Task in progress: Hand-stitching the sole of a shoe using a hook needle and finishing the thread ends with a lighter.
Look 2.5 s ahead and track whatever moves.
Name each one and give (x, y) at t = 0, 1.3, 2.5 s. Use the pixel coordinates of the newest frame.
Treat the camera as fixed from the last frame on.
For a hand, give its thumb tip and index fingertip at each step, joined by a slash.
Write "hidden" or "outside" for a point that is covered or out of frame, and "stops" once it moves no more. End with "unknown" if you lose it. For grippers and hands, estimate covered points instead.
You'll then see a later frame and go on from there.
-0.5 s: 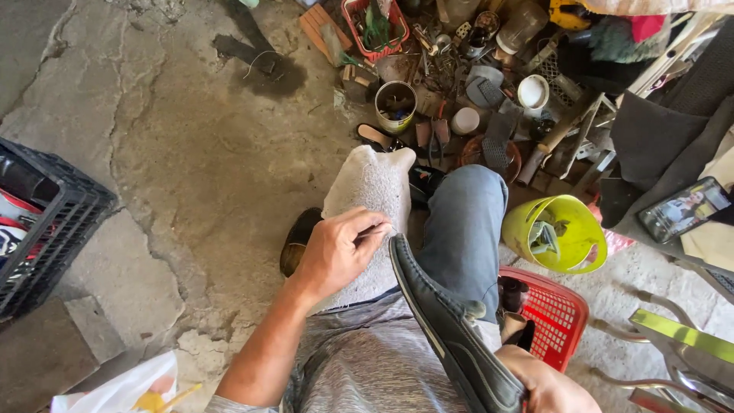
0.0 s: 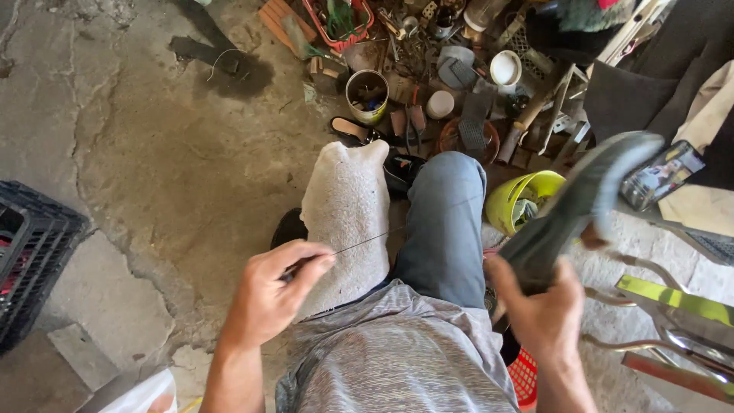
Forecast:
black leather loafer: (570, 209) (562, 226) (454, 257)
hook needle with handle: (295, 268) hidden (149, 319)
black stitching thread: (361, 242) (335, 193) (344, 251)
left hand: (330, 268)/(335, 257) (98, 251)/(110, 294) (127, 273)/(124, 285)
right hand: (493, 266)/(517, 268) (565, 294)/(555, 265) (493, 279)/(462, 258)

